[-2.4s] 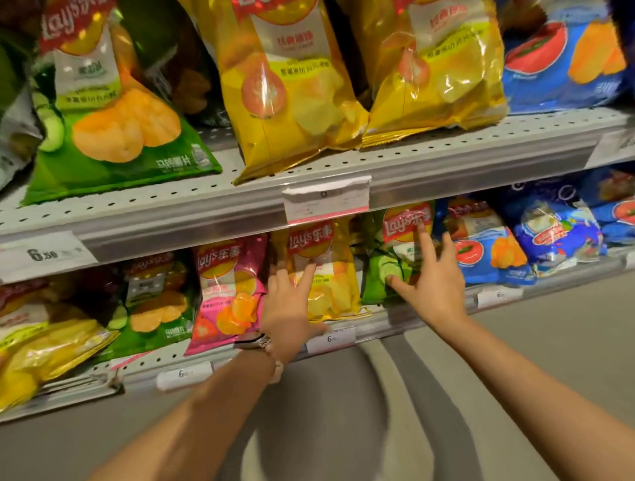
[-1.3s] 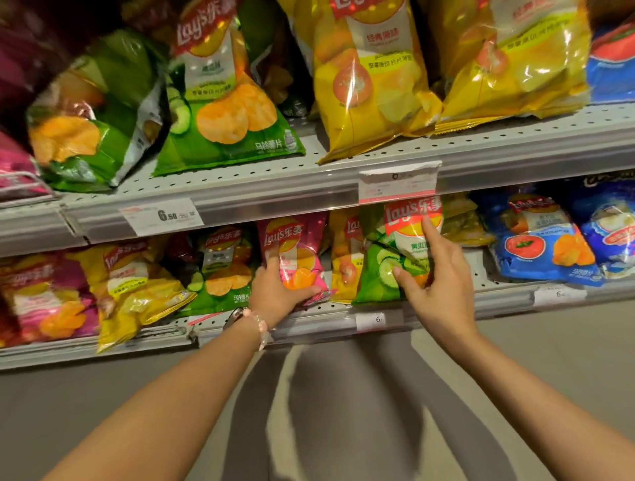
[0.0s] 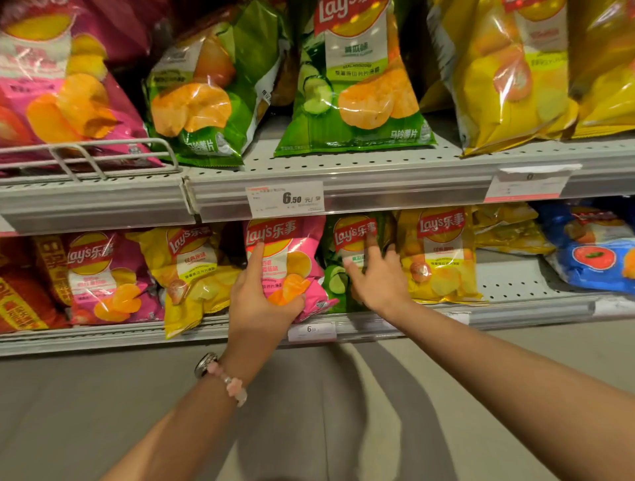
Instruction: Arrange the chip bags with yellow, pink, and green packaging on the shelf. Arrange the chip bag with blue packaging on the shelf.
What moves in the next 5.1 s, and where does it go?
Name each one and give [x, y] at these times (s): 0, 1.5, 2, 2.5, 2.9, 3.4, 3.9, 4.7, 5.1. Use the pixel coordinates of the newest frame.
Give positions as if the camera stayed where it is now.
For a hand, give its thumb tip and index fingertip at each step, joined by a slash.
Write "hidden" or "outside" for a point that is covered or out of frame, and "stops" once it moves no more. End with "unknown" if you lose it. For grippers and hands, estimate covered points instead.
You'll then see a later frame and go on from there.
pink Lay's chip bag: [288, 266] [257, 266] [225, 268] [196, 266] [196, 266] [196, 266] [196, 266] [196, 266] hidden
yellow Lay's chip bag: [193, 276] [134, 293] [117, 292] [229, 287] [336, 302] [500, 282] [524, 246] [518, 252] [513, 256]
left hand: [308, 295]/[261, 240] [136, 327]/[93, 272] [117, 328]/[75, 265] [229, 325]/[187, 263] [342, 299]/[314, 277] [504, 268]/[479, 258] [531, 219]/[600, 141] [512, 197]/[589, 133] [509, 205]/[572, 142]
right hand: [346, 256]/[372, 232] [244, 241]/[265, 229] [206, 255]/[242, 242] [200, 265]/[240, 246] [339, 289]/[345, 257] [515, 271]/[550, 220] [536, 232]/[555, 203] [530, 241]/[545, 222] [526, 240]/[540, 223]

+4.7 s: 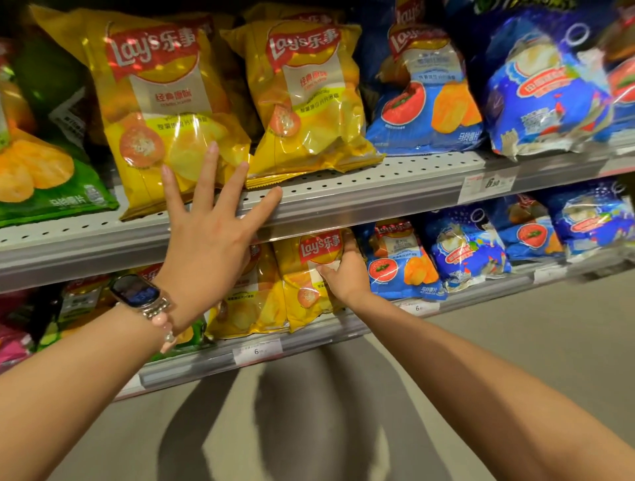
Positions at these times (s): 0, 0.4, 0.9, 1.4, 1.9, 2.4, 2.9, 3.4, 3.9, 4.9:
yellow Lay's chip bag: [313, 276] [312, 278] [320, 292] [317, 276] stops
dark blue Lonely God bag: [464, 248] [464, 248] [464, 248] [464, 248] [460, 251] [455, 249] [432, 252] [443, 255] [528, 236] [518, 236]
blue Lay's chip bag: [526, 230] [526, 230] [526, 230] [526, 230] [519, 234] [520, 233] [489, 242] [453, 247] [457, 248] [464, 249]
left hand: [234, 242]/[270, 180] [237, 248]/[269, 187] [315, 230]/[336, 178] [463, 268]/[467, 233] [496, 229]/[448, 244] [479, 239]/[442, 231] [456, 236]/[417, 228] [461, 245]/[426, 227] [541, 237]/[507, 206] [485, 266]/[471, 219]
right hand: [316, 265]/[335, 244] [318, 264]/[334, 244] [321, 265]/[333, 253] [437, 244]/[426, 231] [544, 214]/[541, 208] [538, 217]/[534, 214] [504, 218]/[504, 219] [462, 232]/[463, 236] [544, 217]/[548, 204] [528, 214]/[534, 199]

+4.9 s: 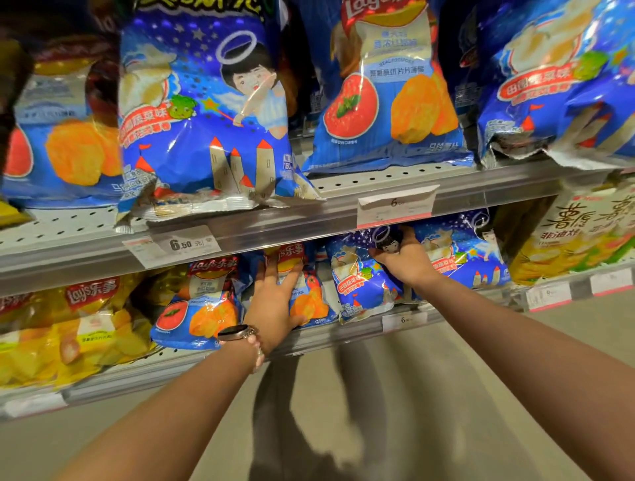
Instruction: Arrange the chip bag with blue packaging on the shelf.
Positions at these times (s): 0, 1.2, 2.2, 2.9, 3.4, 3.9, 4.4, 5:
blue Lay's chip bag: [296, 290] [281, 293] stops
dark blue Lonely God bag: [208, 114] [208, 114] [87, 69] [22, 82] [316, 21] [383, 84] [370, 104] [384, 114]
blue Lay's chip bag: [387, 89] [387, 89] [315, 36] [216, 75] [174, 86] stops
left hand: [308, 313]/[298, 257] [239, 161]/[228, 131] [129, 177]/[72, 63] [61, 234]/[19, 93] [283, 59]/outside [362, 152]/[326, 28] [365, 162]/[323, 34] outside
right hand: [371, 250]/[390, 229] [373, 152]/[373, 104] [276, 116]/outside [201, 63]/[236, 7] outside outside/[401, 52] [411, 54]/[437, 49] outside

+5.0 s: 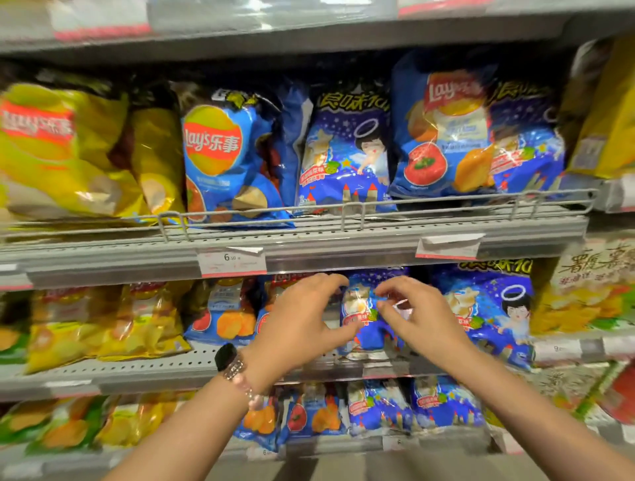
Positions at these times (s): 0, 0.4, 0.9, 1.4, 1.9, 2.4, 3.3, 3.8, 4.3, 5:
dark blue Lonely God bag: [347, 154] [347, 154] [347, 154] [350, 147] [346, 147] [352, 134] [344, 130] [346, 131] [409, 123] [449, 123]
blue Lay's chip bag: [444, 129] [444, 129] [444, 129] [438, 132] [434, 136] [470, 109] [409, 125] [375, 132] [333, 141] [348, 144]
left hand: [364, 320]/[350, 278] [276, 192]/[263, 164] [261, 186]/[250, 120] [381, 196]/[352, 130] [365, 183]/[341, 135] [362, 170]/[347, 115] [348, 163]/[325, 91] [349, 167]/[325, 97] [424, 155]/[385, 85] [378, 185]/[340, 126]
right hand: [378, 303]/[372, 297] [356, 203]/[354, 170] [340, 184]/[341, 145] [415, 162]/[460, 98] [424, 182]/[452, 114] [451, 146]/[490, 87] [378, 172]/[398, 115] [352, 181]/[349, 151] [410, 137]/[410, 130] [459, 138]/[467, 128]

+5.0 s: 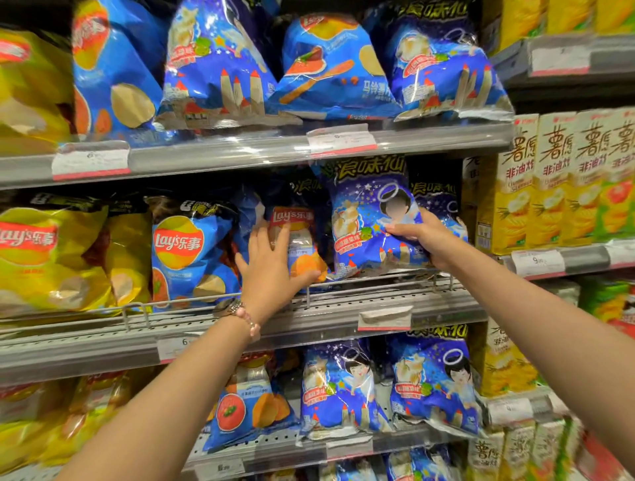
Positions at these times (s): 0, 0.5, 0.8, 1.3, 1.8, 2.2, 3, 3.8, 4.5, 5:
dark blue Lonely God bag: [375, 216] [359, 223] [352, 226] [360, 230] stops
dark blue Lonely God bag: [218, 67] [218, 67] [218, 67] [218, 67] [218, 67] [236, 80] [229, 57] [217, 10] [89, 34] outside
blue Lay's chip bag: [330, 67] [330, 67] [330, 67] [330, 67] [330, 67] [325, 69] [342, 68] [334, 62] [235, 81] [227, 42]
left hand: [320, 269]/[287, 222] [308, 261]/[278, 227] [303, 263]/[279, 230] [310, 241]/[284, 229] [256, 53]/outside [260, 63]/[195, 22] outside/[194, 41] outside outside/[13, 3] outside
right hand: [378, 231]/[391, 219] [373, 237]/[404, 206] [373, 238]/[395, 213] [358, 221]/[354, 206] [325, 29]/outside [314, 58]/[357, 44] [351, 52]/[360, 58] [341, 50]/[354, 50] [233, 75]/[257, 81] outside/[279, 10]

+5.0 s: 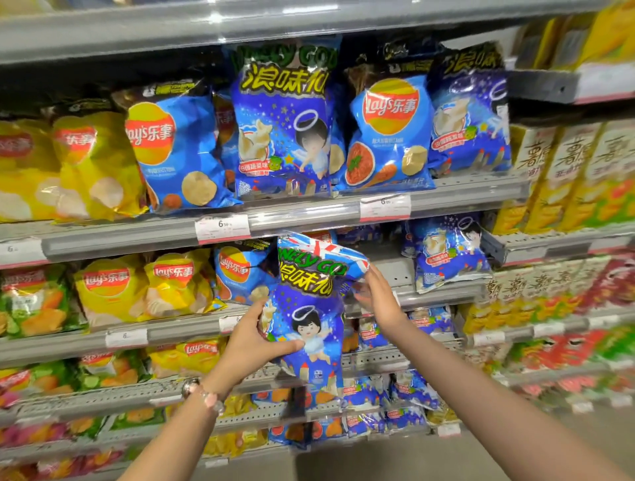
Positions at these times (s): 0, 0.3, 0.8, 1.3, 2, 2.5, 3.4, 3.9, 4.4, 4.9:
dark blue Lonely God bag: [310, 309] [351, 294] [389, 287] [389, 260] [380, 259] [382, 265] stops
dark blue Lonely God bag: [283, 121] [283, 121] [283, 121] [283, 121] [283, 121] [283, 121] [270, 123] [287, 134] [260, 159] [227, 171]
blue Lay's chip bag: [387, 129] [387, 129] [387, 129] [387, 129] [387, 129] [387, 129] [385, 127] [380, 125] [334, 119] [319, 135]
left hand: [303, 349]/[285, 307] [353, 330]/[324, 294] [380, 299]/[365, 275] [393, 246]/[349, 240] [377, 286]/[354, 236] [368, 220]/[359, 207] [319, 157]/[283, 95] [330, 164]/[293, 99] [302, 211]/[257, 135] [272, 230]/[223, 149]
right hand: [361, 268]/[352, 262] [349, 311]/[373, 268] [402, 288]/[403, 263] [401, 274]/[417, 227] [390, 275]/[403, 232] [412, 207]/[407, 190] [382, 168]/[405, 112] [378, 167]/[397, 110] [322, 166]/[341, 114] [281, 183]/[289, 134]

